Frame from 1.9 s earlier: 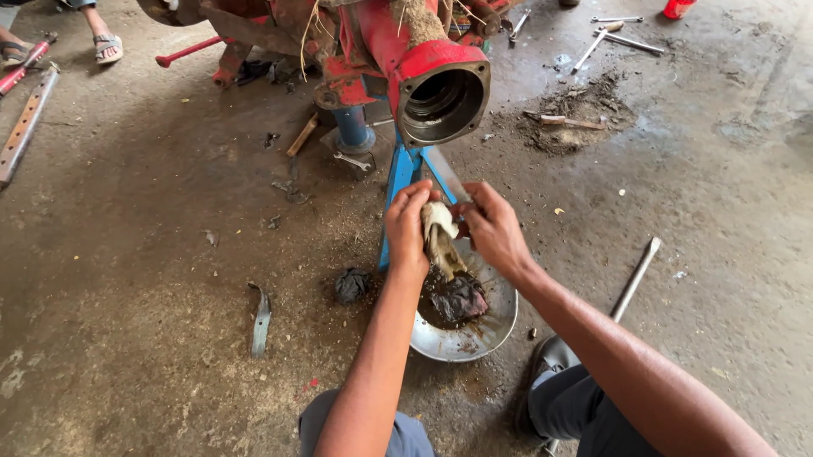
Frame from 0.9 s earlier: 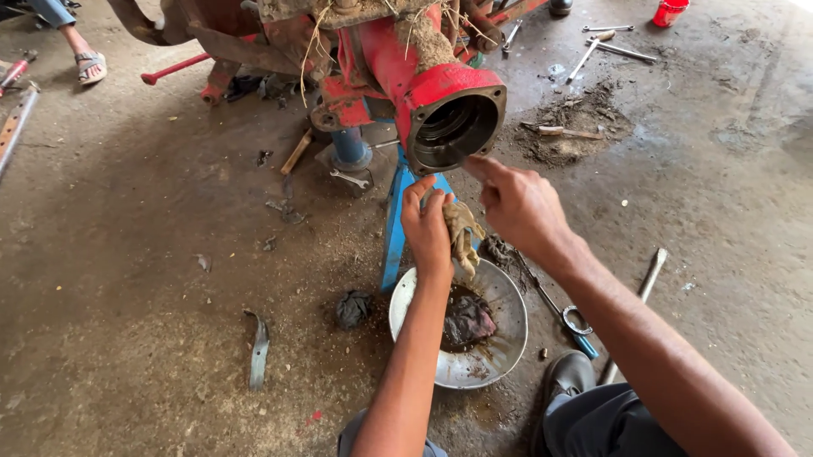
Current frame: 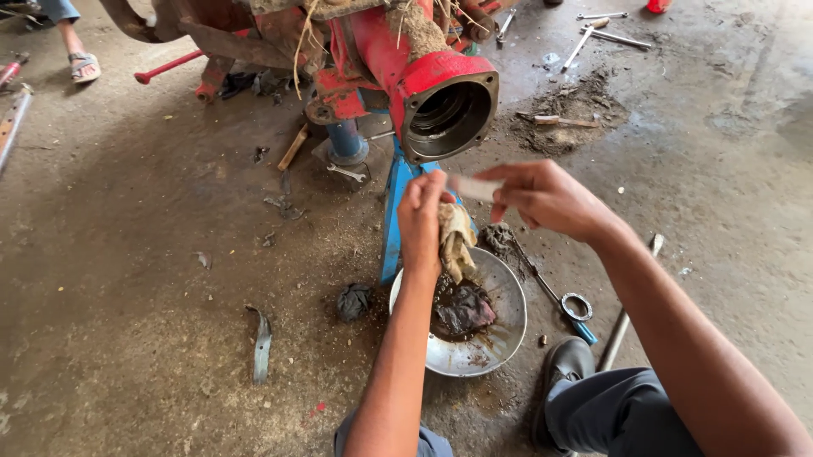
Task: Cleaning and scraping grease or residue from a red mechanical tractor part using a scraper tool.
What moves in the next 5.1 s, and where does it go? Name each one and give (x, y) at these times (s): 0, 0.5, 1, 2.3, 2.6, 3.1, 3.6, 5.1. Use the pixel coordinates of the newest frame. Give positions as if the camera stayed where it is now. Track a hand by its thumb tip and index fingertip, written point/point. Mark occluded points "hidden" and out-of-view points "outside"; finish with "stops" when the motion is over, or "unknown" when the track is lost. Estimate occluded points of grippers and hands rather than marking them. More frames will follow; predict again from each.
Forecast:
flat metal scraper blade: (489, 192) (505, 163) (518, 116) (514, 128) (511, 130) (502, 144) (505, 152) (489, 179)
left hand: (436, 176)/(442, 179) (443, 185)/(453, 188) (440, 189)/(451, 188) (431, 190)/(442, 189) (427, 190)/(437, 189) (427, 191)/(437, 190) (427, 191)/(436, 190) (428, 186)/(428, 168)
right hand: (502, 193)/(480, 170) (477, 175)/(465, 174) (481, 123)/(480, 127) (482, 134)/(483, 126) (481, 142)/(482, 131) (478, 149)/(479, 134) (477, 155)/(477, 138) (467, 170)/(473, 153)

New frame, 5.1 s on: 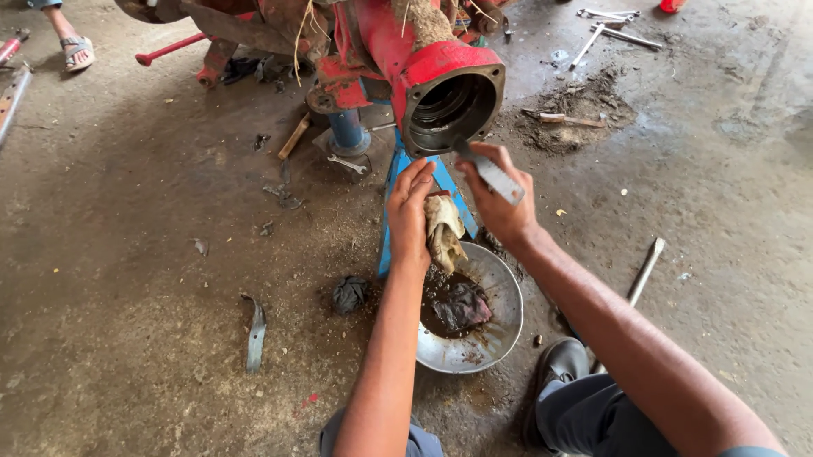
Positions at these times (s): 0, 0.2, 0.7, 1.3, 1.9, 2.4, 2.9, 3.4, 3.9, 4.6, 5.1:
flat metal scraper blade: (489, 173) (494, 171) (501, 164) (497, 118) (457, 140) (472, 138) (467, 135) (460, 188) (448, 206) (426, 162) (425, 163)
left hand: (426, 178)/(427, 159) (430, 179)/(427, 155) (428, 179)/(425, 155) (410, 172)/(412, 157) (408, 171)/(408, 152) (406, 170)/(407, 153) (407, 169)/(408, 150) (406, 158)/(424, 158) (415, 161)/(425, 163) (418, 169)/(430, 174) (419, 167)/(429, 174)
right hand: (467, 163)/(474, 145) (471, 161)/(479, 143) (472, 157)/(477, 142) (471, 116)/(472, 89) (433, 141)/(431, 131) (439, 140)/(437, 128) (436, 136)/(435, 126) (438, 174)/(432, 158) (467, 194)/(444, 165) (431, 193)/(419, 154) (437, 195)/(420, 151)

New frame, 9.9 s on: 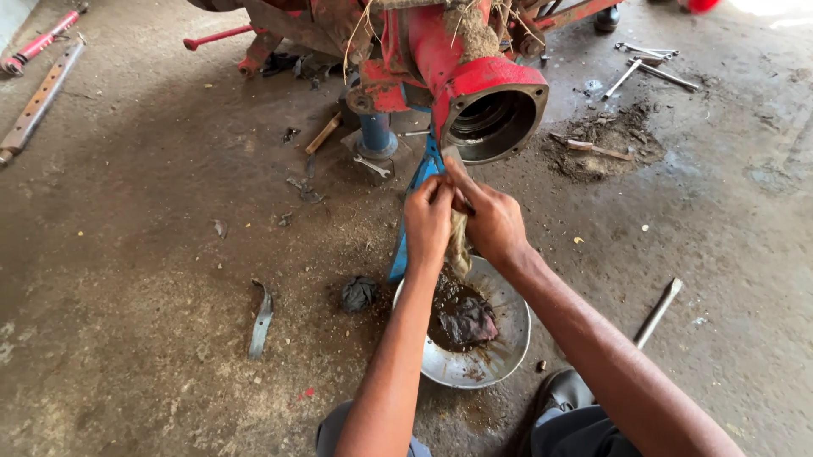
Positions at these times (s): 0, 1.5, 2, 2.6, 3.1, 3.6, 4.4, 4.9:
flat metal scraper blade: (456, 175) (459, 172) (458, 177) (462, 168) (463, 166) (465, 157) (472, 154) (464, 153)
left hand: (451, 180)/(460, 190) (447, 176)/(453, 164) (449, 179)/(456, 176) (446, 173)/(454, 165) (447, 172)/(455, 167) (444, 167)/(454, 160) (446, 169)/(454, 154) (464, 174)/(451, 141)
right hand: (467, 207)/(451, 162) (450, 193)/(454, 149) (454, 200)/(450, 152) (450, 183)/(457, 139) (451, 180)/(460, 134) (446, 172)/(460, 119) (457, 172)/(469, 125) (455, 180)/(460, 127)

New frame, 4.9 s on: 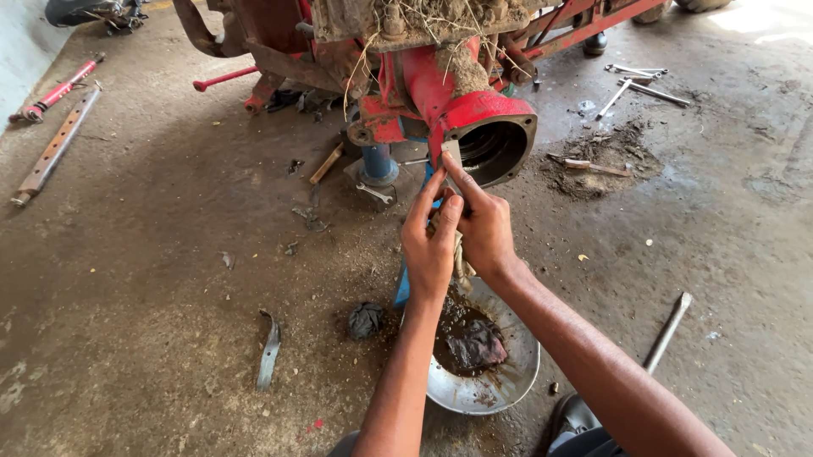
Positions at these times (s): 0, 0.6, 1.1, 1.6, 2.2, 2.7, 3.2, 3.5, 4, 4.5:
left hand: (456, 200)/(442, 170) (456, 200)/(444, 171) (453, 198)/(443, 170) (454, 197)/(444, 168) (451, 198)/(440, 170) (449, 196)/(442, 170) (448, 196)/(441, 172) (451, 196)/(440, 173) (464, 201)/(455, 189) (460, 197)/(459, 194)
right hand: (449, 205)/(450, 156) (451, 206)/(451, 156) (447, 207)/(448, 155) (452, 206)/(450, 157) (449, 208)/(447, 158) (444, 207)/(446, 155) (446, 200)/(448, 150) (446, 194)/(461, 144) stops

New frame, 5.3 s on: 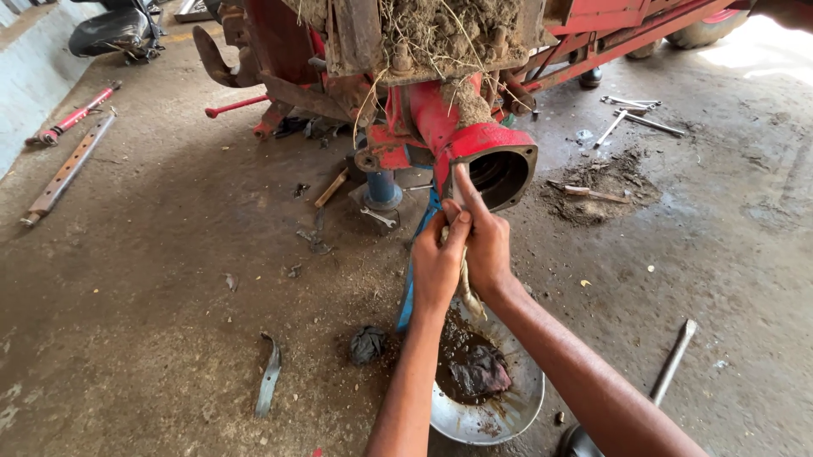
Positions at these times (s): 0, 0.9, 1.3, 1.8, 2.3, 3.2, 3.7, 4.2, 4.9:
flat metal scraper blade: (459, 196) (460, 198) (458, 197) (459, 198) (458, 195) (525, 225) (510, 245) (511, 227) (509, 225)
dirty cream-colored rag: (466, 284) (470, 282) (471, 281) (474, 280) (473, 274) (491, 299) (489, 303) (493, 309) (501, 313)
left hand: (464, 215)/(464, 212) (469, 217)/(467, 214) (467, 218)/(466, 217) (468, 217)/(466, 216) (467, 215)/(463, 206) (488, 236)/(494, 231) (493, 245)/(492, 240) (499, 249)/(498, 235) (501, 258)/(502, 234)
right hand: (448, 209)/(461, 167) (448, 211)/(462, 171) (448, 209)/(460, 169) (448, 210)/(459, 172) (450, 210)/(459, 170) (528, 222)/(559, 175) (514, 239)/(510, 239) (513, 228)/(506, 238) (510, 222)/(507, 233)

